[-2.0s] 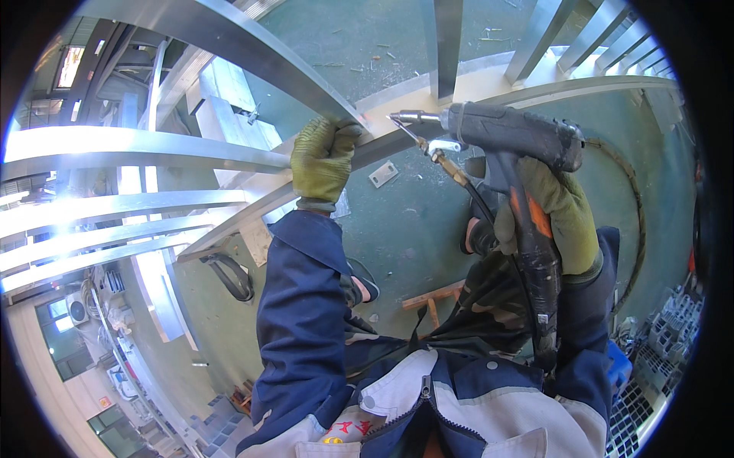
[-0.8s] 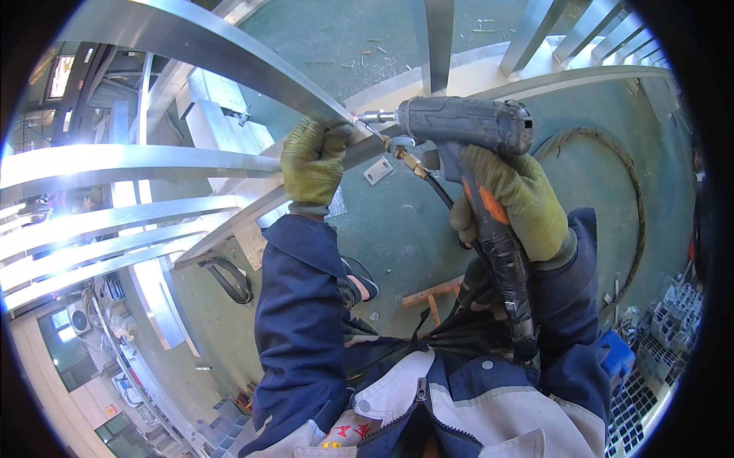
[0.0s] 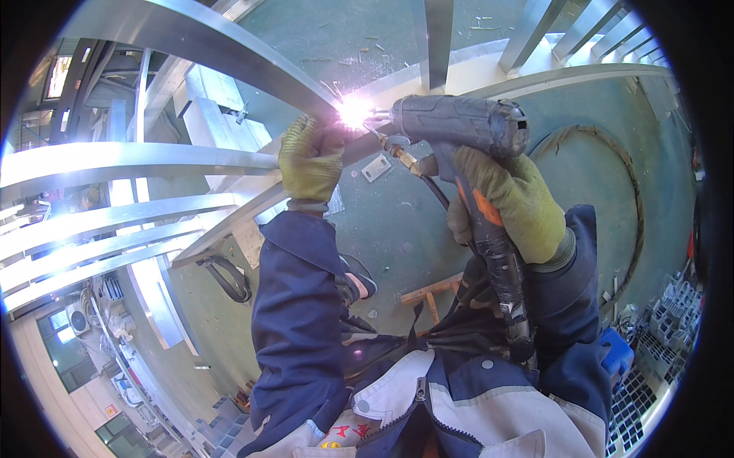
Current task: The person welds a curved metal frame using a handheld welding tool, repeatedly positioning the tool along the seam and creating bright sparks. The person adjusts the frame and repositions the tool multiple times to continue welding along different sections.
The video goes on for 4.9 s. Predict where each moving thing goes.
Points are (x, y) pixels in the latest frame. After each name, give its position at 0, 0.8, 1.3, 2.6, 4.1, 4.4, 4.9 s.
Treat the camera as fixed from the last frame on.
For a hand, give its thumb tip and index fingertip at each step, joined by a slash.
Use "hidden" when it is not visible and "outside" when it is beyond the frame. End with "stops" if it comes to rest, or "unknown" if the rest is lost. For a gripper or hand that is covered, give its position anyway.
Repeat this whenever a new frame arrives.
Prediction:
handheld laser welding gun: (459, 129) (460, 137) (462, 144) (482, 128) (461, 140) (465, 143) (506, 146)
left hand: (343, 128)/(337, 119) (339, 136)/(335, 122) (339, 136)/(336, 117) (303, 207)/(319, 189) (391, 251)/(396, 248) stops
right hand: (463, 148)/(436, 145) (466, 151)/(437, 155) (466, 166)/(442, 167) (496, 147)/(457, 148) (461, 170)/(440, 158) (469, 176)/(445, 159) (515, 181)/(489, 163)

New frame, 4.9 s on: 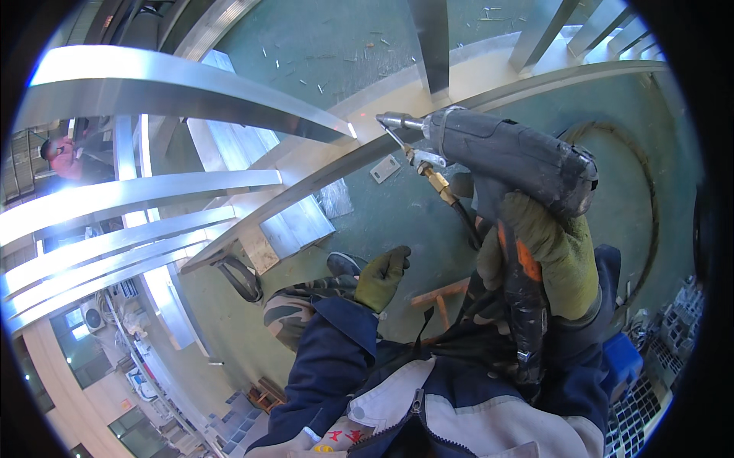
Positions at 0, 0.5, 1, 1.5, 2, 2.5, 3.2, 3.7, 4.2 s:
handheld laser welding gun: (505, 160) (472, 225) (351, 146) (362, 128) (339, 140) (328, 143) (313, 166) (330, 157) (352, 157)
left hand: (402, 256)/(407, 252) (474, 306)/(480, 285) (472, 439)/(514, 405) (492, 413)/(520, 421) (476, 420)/(498, 437) (456, 438)/(491, 435) (427, 450)/(472, 437) (464, 439)/(484, 451) (474, 438)/(497, 444)
right hand: (510, 202)/(487, 176) (479, 294)/(465, 250) (283, 240)/(318, 194) (293, 206)/(330, 176) (290, 202)/(334, 178) (302, 203)/(340, 179) (295, 210)/(328, 186) (294, 218)/(328, 205) (304, 232)/(335, 206)

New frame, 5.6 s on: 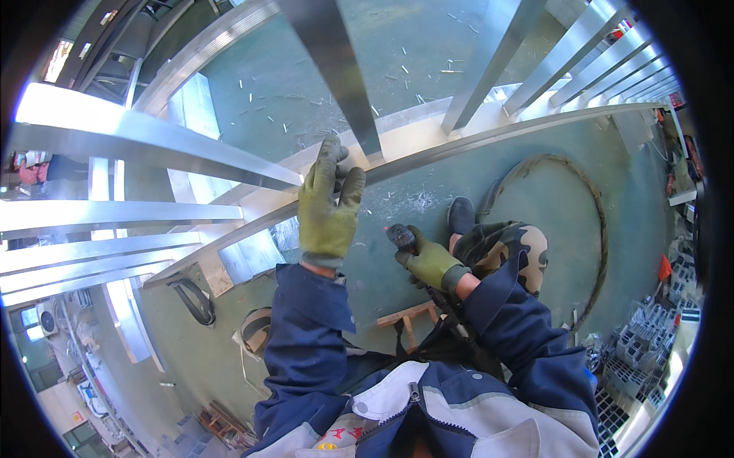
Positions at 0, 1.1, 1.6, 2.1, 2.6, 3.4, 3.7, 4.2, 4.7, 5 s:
handheld laser welding gun: (401, 238) (400, 241) (411, 236) (504, 223) (509, 169) (481, 164) (481, 164) (482, 166) (482, 170) (485, 174)
left hand: (360, 174)/(336, 139) (354, 159)/(347, 143) (356, 159)/(350, 144) (360, 158)/(353, 148) (356, 157)/(352, 144) (358, 160)/(354, 149) (358, 159)/(354, 151) (359, 157)/(354, 145) stops
right hand: (399, 257)/(408, 228) (404, 258)/(411, 228) (411, 257)/(415, 228) (514, 249)/(493, 237) (523, 186)/(486, 187) (492, 182)/(457, 189) (496, 179)/(458, 188) (494, 183)/(459, 189) (500, 180)/(457, 194) (500, 185)/(459, 201)

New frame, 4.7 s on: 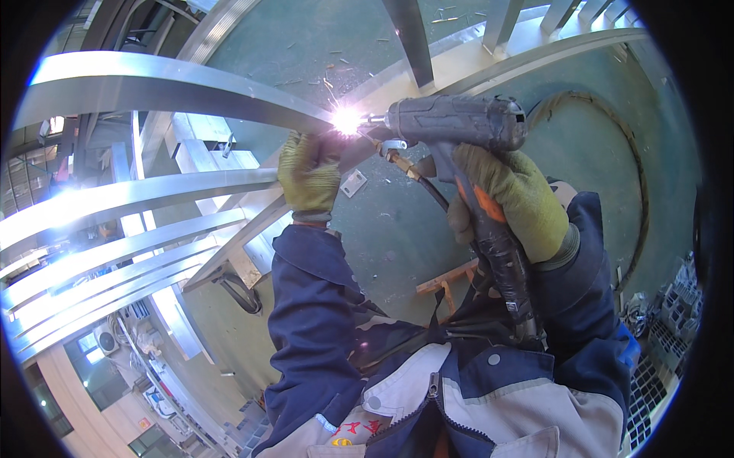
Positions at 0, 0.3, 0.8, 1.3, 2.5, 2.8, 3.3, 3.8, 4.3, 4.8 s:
handheld laser welding gun: (453, 125) (458, 129) (467, 142) (497, 170) (293, 152) (294, 149) (286, 159) (290, 160) (297, 165) (318, 168)
left hand: (340, 137)/(331, 127) (340, 136)/(332, 124) (340, 136)/(332, 122) (352, 197)/(347, 176) (472, 448)/(503, 432) (471, 446)/(506, 431) (463, 446)/(494, 439) (464, 448)/(492, 445) outside/(491, 451) outside/(503, 454)
right hand: (472, 134)/(434, 158) (474, 141)/(439, 166) (484, 157)/(448, 168) (513, 211)/(479, 192) (274, 198)/(323, 166) (278, 194)/(325, 161) (275, 204)/(318, 171) (284, 205)/(317, 164) (292, 212)/(318, 164) (302, 225)/(340, 185)

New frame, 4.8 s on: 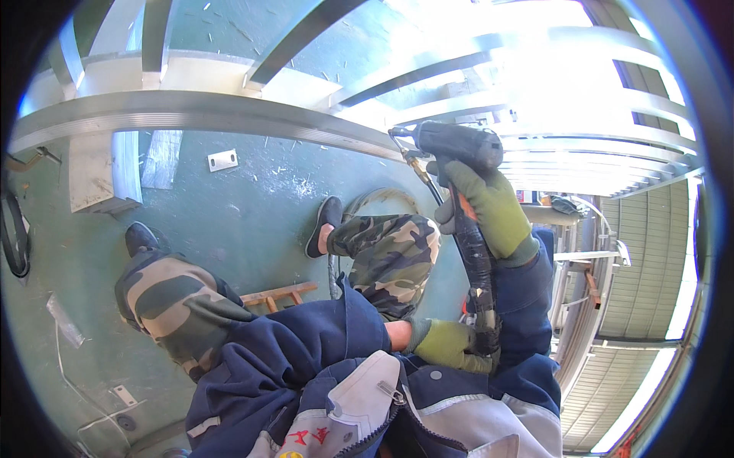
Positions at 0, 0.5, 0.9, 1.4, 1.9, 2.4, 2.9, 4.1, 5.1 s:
handheld laser welding gun: (456, 145) (418, 208) (363, 203) (356, 216) (353, 208) (359, 212) (372, 211) (493, 202) (478, 180)
left hand: (488, 372)/(484, 368) (435, 365)/(420, 358) (408, 317)/(388, 317) (421, 187)/(431, 170) (408, 133)/(401, 123) (406, 127)/(398, 123) (398, 128)/(398, 122) (405, 131)/(405, 125) (406, 133)/(407, 128)
right hand: (453, 166)/(439, 159) (423, 216)/(408, 214) (356, 212)/(346, 212) (356, 225)/(344, 212) (360, 222)/(348, 207) (366, 223)/(355, 206) (378, 224)/(366, 205) (502, 212)/(480, 208) (486, 188)/(462, 185)

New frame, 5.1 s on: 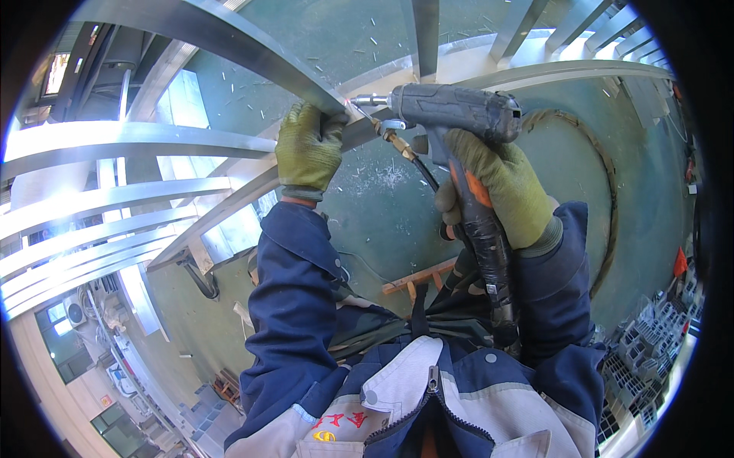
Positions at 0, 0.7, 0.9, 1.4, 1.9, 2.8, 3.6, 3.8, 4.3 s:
handheld laser welding gun: (452, 114) (447, 118) (446, 118) (445, 120) (448, 128) (469, 163) (397, 137) (372, 133) (352, 134)
left hand: (339, 118)/(335, 111) (341, 118)/(336, 111) (339, 119)/(336, 110) (338, 121)/(337, 110) (332, 124)/(334, 107) (317, 131)/(299, 109) (467, 403)/(492, 388) (452, 414)/(478, 400) (433, 419)/(457, 410)
right hand: (459, 128)/(435, 140) (444, 142)/(422, 151) (444, 140)/(423, 149) (441, 140)/(422, 145) (443, 149)/(425, 153) (462, 197)/(451, 192) (334, 199)/(353, 174) (328, 186)/(349, 161) (321, 183)/(352, 144)

